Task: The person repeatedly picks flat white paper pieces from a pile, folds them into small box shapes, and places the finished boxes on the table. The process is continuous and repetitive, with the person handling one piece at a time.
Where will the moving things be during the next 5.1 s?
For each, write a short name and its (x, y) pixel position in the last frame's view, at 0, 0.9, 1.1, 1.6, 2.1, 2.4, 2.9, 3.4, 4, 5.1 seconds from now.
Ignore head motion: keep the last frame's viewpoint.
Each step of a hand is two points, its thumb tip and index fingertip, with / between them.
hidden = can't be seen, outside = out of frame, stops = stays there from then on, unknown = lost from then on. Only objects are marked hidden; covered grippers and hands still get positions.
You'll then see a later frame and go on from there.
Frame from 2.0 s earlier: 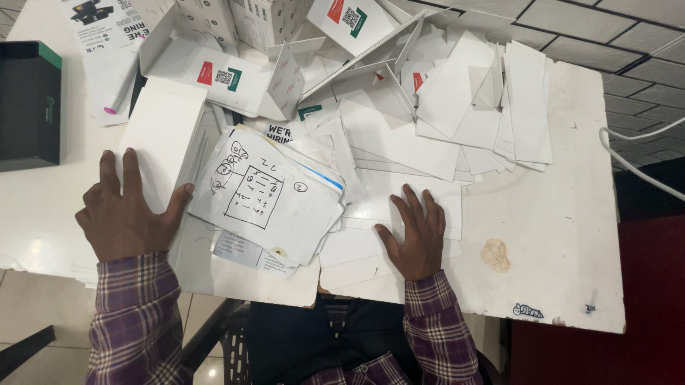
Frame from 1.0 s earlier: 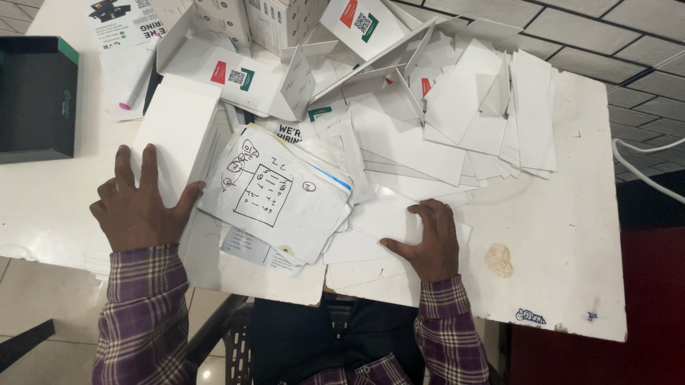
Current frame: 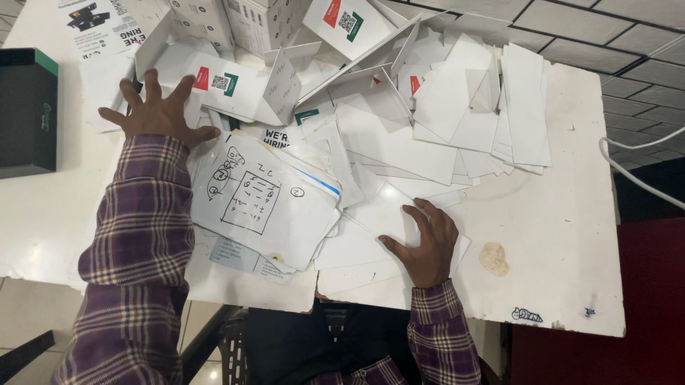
white paper card: (144, 166) (118, 192) (123, 199) (123, 199) (123, 199) (123, 199) (123, 199) hidden hidden hidden
white paper card: (405, 219) (405, 221) (415, 212) (423, 209) (417, 221) (334, 238) (250, 217) (135, 178) (138, 183) (125, 199)
left hand: (216, 138)/(188, 82) (212, 140)/(179, 114) (212, 149)/(173, 98) (265, 206)/(232, 163) (386, 294)/(320, 208) (369, 286)/(292, 212) (293, 248)/(207, 186) (182, 195)/(95, 132) (188, 193)/(115, 153) (181, 186)/(105, 146)
right hand: (378, 238)/(406, 210) (377, 240)/(404, 215) (384, 230)/(417, 213) (429, 214)/(440, 212) (429, 247)/(446, 228) (367, 276)/(372, 243) (374, 247)/(374, 228) (381, 226)/(401, 198) (381, 225)/(400, 198) (402, 230)/(427, 221)

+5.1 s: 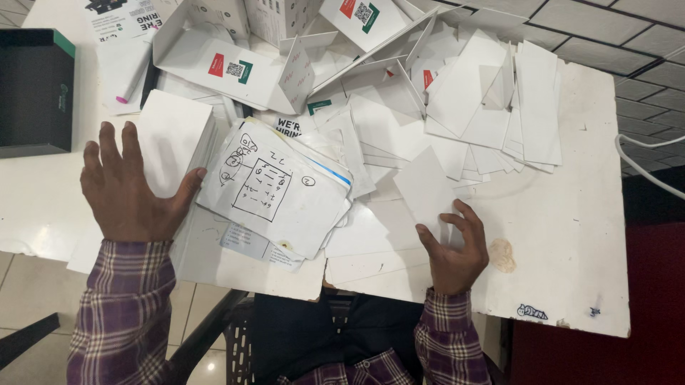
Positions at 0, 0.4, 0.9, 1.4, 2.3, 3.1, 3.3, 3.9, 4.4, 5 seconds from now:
white paper card: (437, 209) (428, 222) (392, 231) (359, 214) (146, 175) stops
white paper card: hidden hidden (437, 223) (437, 223) (409, 222) (409, 240) (415, 240) (435, 245) (382, 244) (337, 242)
left hand: (198, 174)/(126, 131) (331, 254)/(287, 182) (402, 303)/(356, 212) (358, 278)/(319, 205) (186, 201)/(137, 155) (191, 195)/(142, 156) (193, 194)/(144, 157) (237, 203)/(182, 153) (395, 299)/(380, 232) (331, 263)/(360, 239)
right hand: (416, 226)/(442, 218) (443, 252)/(433, 218) (427, 250)/(396, 225) (395, 248)/(388, 230) (369, 233)/(380, 205) (380, 228)/(402, 212) (401, 222)/(421, 214) (450, 224)/(452, 217) (396, 241)/(397, 215) (398, 235)/(408, 218)

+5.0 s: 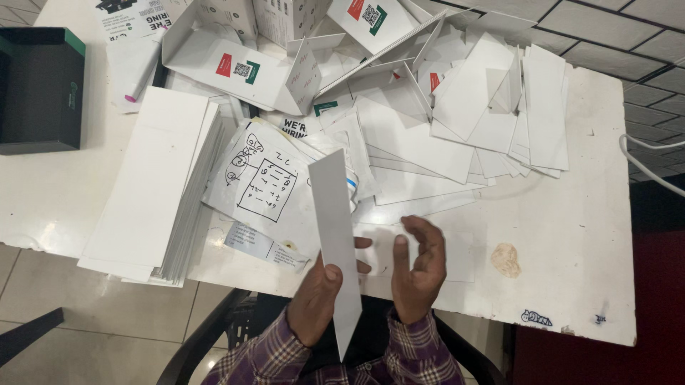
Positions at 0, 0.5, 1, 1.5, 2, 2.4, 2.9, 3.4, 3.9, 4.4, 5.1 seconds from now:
white paper card: (336, 244) (211, 165) (135, 162) (128, 165) (123, 161) (113, 164) stops
white card with crease and pen mark: (391, 255) (391, 255) (391, 255) (391, 255) (391, 255) (391, 255) (391, 255) (391, 252) (389, 271) (391, 275) (396, 272)
left hand: (330, 265)/(359, 241) (246, 218)/(184, 155) (197, 177)/(113, 147) (196, 196)/(121, 145) (200, 197)/(125, 150) (201, 191)/(128, 153) (202, 189)/(129, 149) (202, 187)/(135, 150) (198, 187)/(134, 150) (186, 177)/(136, 148) (324, 269)/(326, 245)
right hand: (397, 237)/(408, 220) (401, 220)/(412, 203) (398, 220)/(407, 206) (399, 219)/(407, 205) (401, 219)/(408, 206) (401, 219)/(409, 206) (402, 220)/(409, 206) (397, 225)/(402, 212) (383, 244)/(395, 228) (352, 280)/(376, 245) (357, 265)/(379, 257)

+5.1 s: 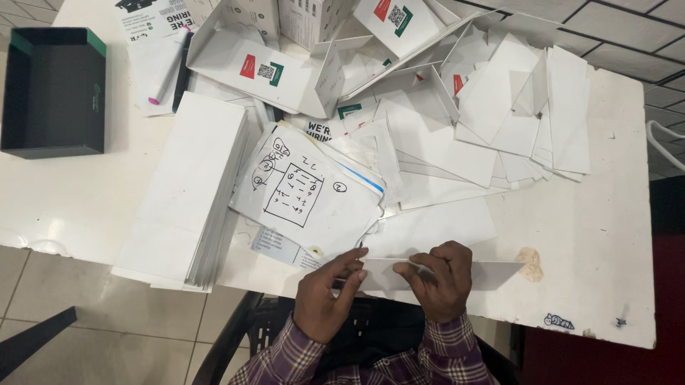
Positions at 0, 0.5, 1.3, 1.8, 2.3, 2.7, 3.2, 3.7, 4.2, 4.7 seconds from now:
white card with crease and pen mark: (437, 274) (423, 234) (382, 234) (200, 157) (196, 171) (195, 172) (190, 174) stops
white paper card: (430, 228) (430, 228) (430, 228) (430, 228) (430, 228) (430, 228) (430, 228) (439, 244) (443, 242) (447, 247)
left hand: (366, 272)/(366, 247) (352, 263)/(351, 251) (367, 284)/(325, 231) (220, 215)/(140, 179) (222, 215)/(140, 187) (221, 222)/(139, 183) (222, 226)/(145, 174) (226, 228)/(152, 179) (261, 196)/(223, 155) (343, 237)/(340, 214)
right hand: (394, 267)/(416, 259) (468, 239)/(506, 227) (451, 238)/(469, 216) (413, 227)/(427, 209) (412, 230)/(426, 209) (409, 230)/(424, 212) (392, 270)/(420, 215) (393, 271)/(421, 216) (392, 261)/(425, 227) (398, 247)/(428, 216)

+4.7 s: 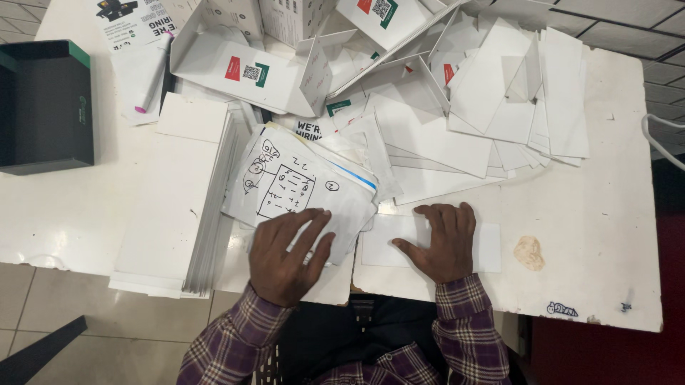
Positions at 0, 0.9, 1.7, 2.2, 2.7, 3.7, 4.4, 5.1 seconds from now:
white paper card: (429, 243) (424, 252) (425, 256) (425, 256) (423, 259) (430, 266) (430, 276) (222, 155)
left hand: (332, 237)/(327, 214) (375, 280)/(368, 230) (378, 289)/(378, 242) (378, 291)/(384, 239) (388, 300)/(381, 234) (389, 296)/(383, 238) (382, 307)/(390, 256) (239, 222)/(149, 203)
right hand: (392, 243)/(420, 211) (395, 235)/(419, 224) (398, 231)/(417, 232) (400, 230)/(417, 228) (421, 225)/(434, 220) (481, 216)/(489, 221) (521, 216)/(509, 224) (426, 223)/(440, 205)

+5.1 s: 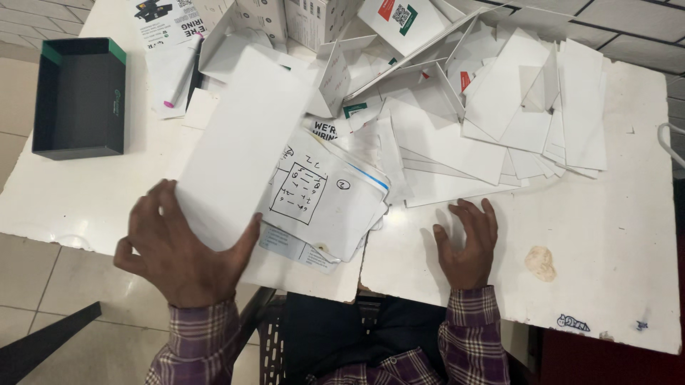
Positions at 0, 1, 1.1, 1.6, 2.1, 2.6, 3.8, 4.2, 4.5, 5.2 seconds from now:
white paper card: (242, 150) (204, 167) stops
white paper card: (452, 189) (452, 189) (450, 187) (450, 198) (455, 221) (457, 237) (462, 252) (467, 266) (465, 265) (450, 277)
left hand: (254, 215)/(171, 192) (229, 216)/(151, 192) (228, 217)/(150, 193) (228, 217)/(149, 192) (227, 217)/(148, 194) (227, 217)/(147, 193) (226, 218)/(147, 193) (230, 213)/(149, 171) (308, 236)/(276, 192) (374, 302)/(374, 277)
right hand: (437, 226)/(452, 209) (419, 219)/(432, 197) (420, 219)/(434, 202) (414, 225)/(429, 204) (420, 233)/(438, 208) (416, 236)/(437, 205) (408, 313)/(444, 232) (430, 330)/(440, 250) (432, 305)/(434, 258) (422, 284)/(432, 275)

